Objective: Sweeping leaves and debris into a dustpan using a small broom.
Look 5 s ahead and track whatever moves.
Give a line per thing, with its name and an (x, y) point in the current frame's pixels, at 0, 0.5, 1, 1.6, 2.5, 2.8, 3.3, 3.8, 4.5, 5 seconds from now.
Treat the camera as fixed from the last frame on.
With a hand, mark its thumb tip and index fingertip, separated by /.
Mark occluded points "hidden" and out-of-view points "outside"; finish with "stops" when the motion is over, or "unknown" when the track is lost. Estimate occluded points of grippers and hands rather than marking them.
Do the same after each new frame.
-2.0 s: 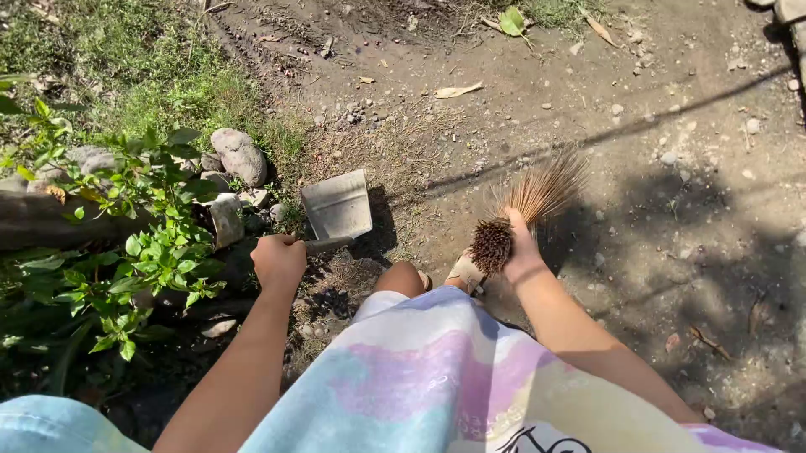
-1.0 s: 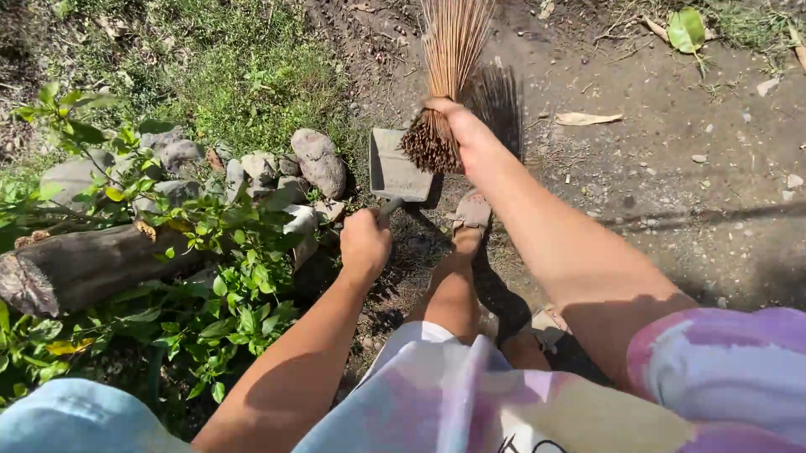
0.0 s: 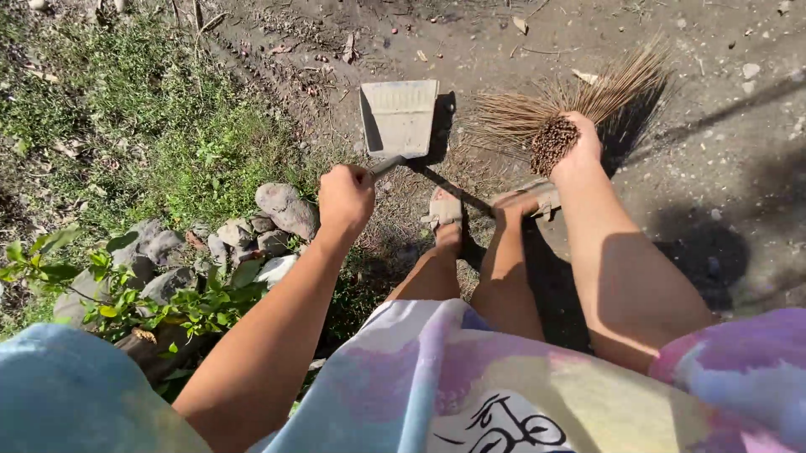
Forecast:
brown stick broom: (573, 113) (670, 122) (679, 106) outside outside outside outside outside outside outside
gray long-handled dustpan: (399, 120) (480, 79) (481, 100) (472, 78) (470, 10) (477, 1) outside outside outside outside
narrow pale dry leaf: (586, 77) outside stops
left hand: (368, 176)/(368, 176) (439, 123)/(434, 125) (449, 149)/(436, 170) (446, 131)/(431, 145) (438, 59)/(422, 81) (424, 37)/(412, 54) outside outside outside outside
right hand: (557, 104)/(550, 105) (687, 138)/(669, 141) (681, 130)/(655, 151) outside outside outside outside outside outside outside

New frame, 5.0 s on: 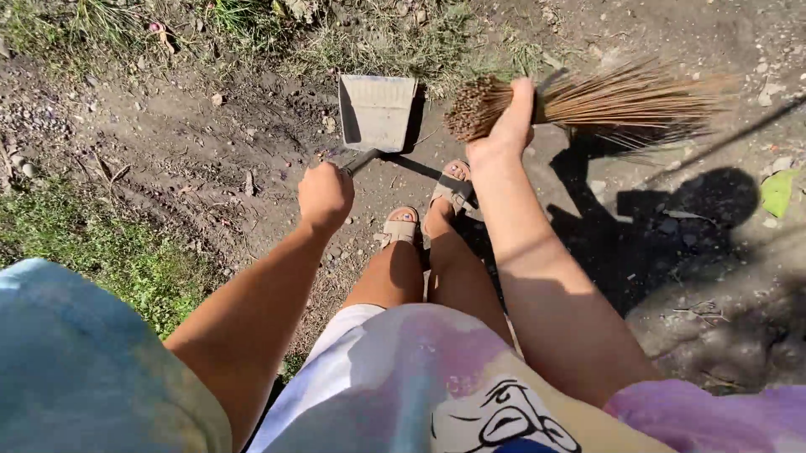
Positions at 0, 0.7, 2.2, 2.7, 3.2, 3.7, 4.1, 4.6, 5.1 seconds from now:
brown stick broom: (579, 101) (592, 131) (728, 163) outside outside outside outside outside outside
gray long-handled dustpan: (377, 113) (389, 113) outside outside outside outside outside outside outside
left hand: (348, 181)/(338, 191) (351, 165)/(336, 175) outside outside outside outside outside outside outside
right hand: (520, 80)/(504, 88) (522, 131)/(508, 135) (744, 172)/(729, 148) outside outside outside outside outside outside

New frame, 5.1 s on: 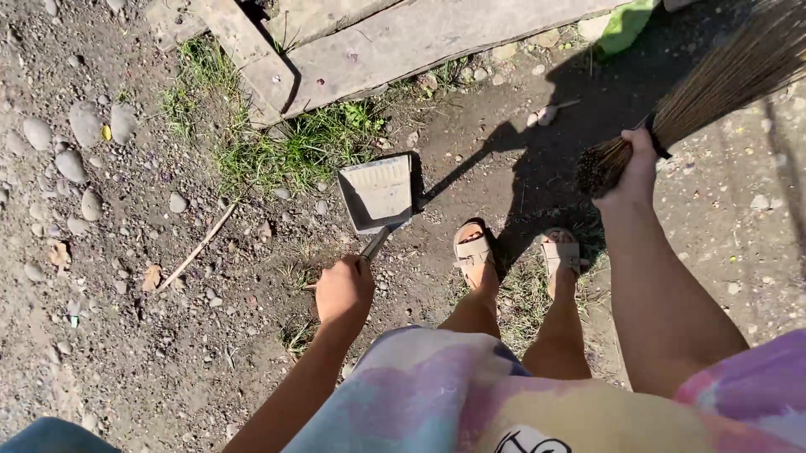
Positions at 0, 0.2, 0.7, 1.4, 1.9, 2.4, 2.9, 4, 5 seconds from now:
brown stick broom: (693, 101) (675, 115) (745, 40) outside outside outside outside outside outside
gray long-handled dustpan: (377, 194) (387, 189) (438, 135) outside outside outside outside outside outside
left hand: (364, 259)/(361, 267) (366, 239)/(365, 242) (401, 170)/(400, 175) (630, 68)/(626, 76) outside outside outside outside outside
right hand: (628, 124)/(618, 132) (625, 153)/(608, 159) (755, 47)/(741, 60) outside outside outside outside outside outside

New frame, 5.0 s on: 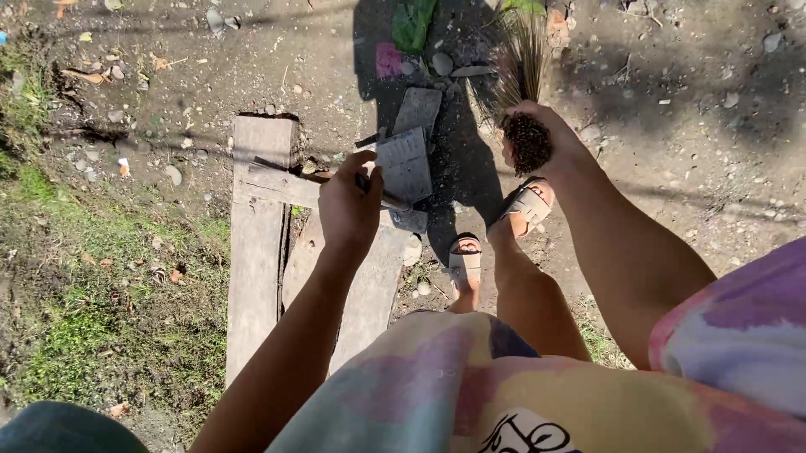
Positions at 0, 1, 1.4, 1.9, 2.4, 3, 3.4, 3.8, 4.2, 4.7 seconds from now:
brown stick broom: (524, 94) outside outside outside outside outside outside outside outside outside
gray long-handled dustpan: (401, 167) (451, 70) (446, 50) (453, 16) (441, 20) outside outside outside outside outside
light green leaf: (523, 6) outside outside stops
left hand: (381, 173)/(373, 159) (431, 97)/(427, 88) (392, 86)/(389, 79) (395, 68)/(396, 51) (380, 71)/(376, 67) outside outside outside outside outside
right hand: (525, 110)/(520, 119) (668, 15)/(659, 41) outside outside outside outside outside outside outside outside

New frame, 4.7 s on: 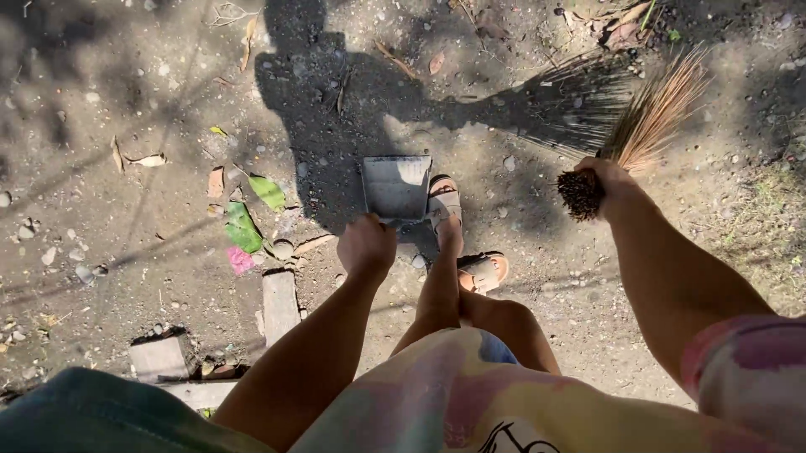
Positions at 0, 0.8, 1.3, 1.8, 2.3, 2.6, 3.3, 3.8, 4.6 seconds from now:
brown stick broom: (636, 136) (643, 72) (487, 54) outside outside outside outside outside outside
gray long-handled dustpan: (397, 189) (392, 151) (406, 144) (502, 51) (552, 24) (558, 16) (563, 1) (580, 3) outside
left hand: (388, 221)/(380, 227) (376, 218)/(377, 224) (367, 181)/(369, 176) (449, 84)/(449, 94) (496, 33)/(491, 46) (504, 46)/(506, 58) (506, 42)/(505, 52) (532, 55)/(529, 69) (530, 6)/(533, 21)
right hand: (576, 166)/(575, 173) (596, 90)/(588, 95) (510, 114)/(510, 122) (761, 66)/(762, 77) (689, 19)/(680, 32) outside (803, 21)/(802, 25) (731, 23)/(734, 31) outside

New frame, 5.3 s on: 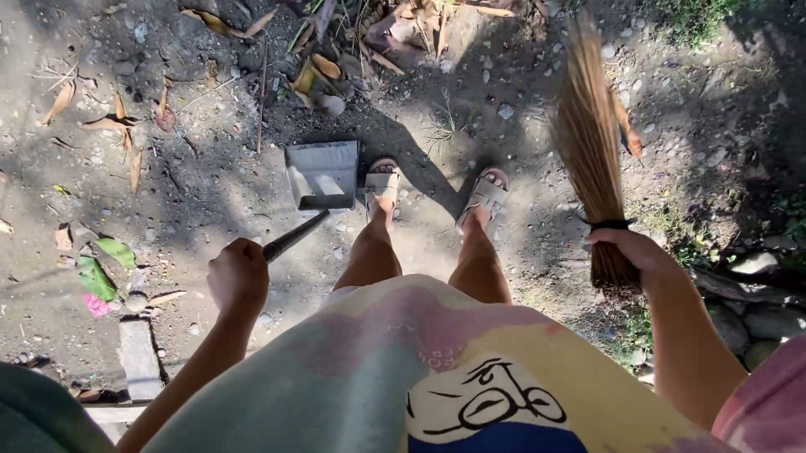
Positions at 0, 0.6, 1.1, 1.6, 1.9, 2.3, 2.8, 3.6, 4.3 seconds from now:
brown stick broom: (598, 170) (567, 127) (658, 56) (502, 51) (528, 68) (378, 96) (466, 76) outside outside
gray long-handled dustpan: (322, 175) (382, 211) (368, 213) (355, 200) (341, 207) (335, 198) (319, 204) (362, 68) outside
left hand: (249, 246)/(256, 253) (344, 271)/(348, 269) (349, 259)/(355, 262) (346, 252)/(349, 254) (351, 248)/(356, 245) (344, 253)/(347, 252) (339, 244)/(347, 243) (359, 117)/(359, 119) (434, 21)/(428, 26)
right hand: (588, 238)/(593, 247) (620, 196)/(618, 195) (624, 80)/(624, 89) (564, 104)/(571, 110) (516, 105)/(521, 113) (469, 143)/(461, 123) (437, 112)/(443, 124) (616, 31)/(624, 47) outside

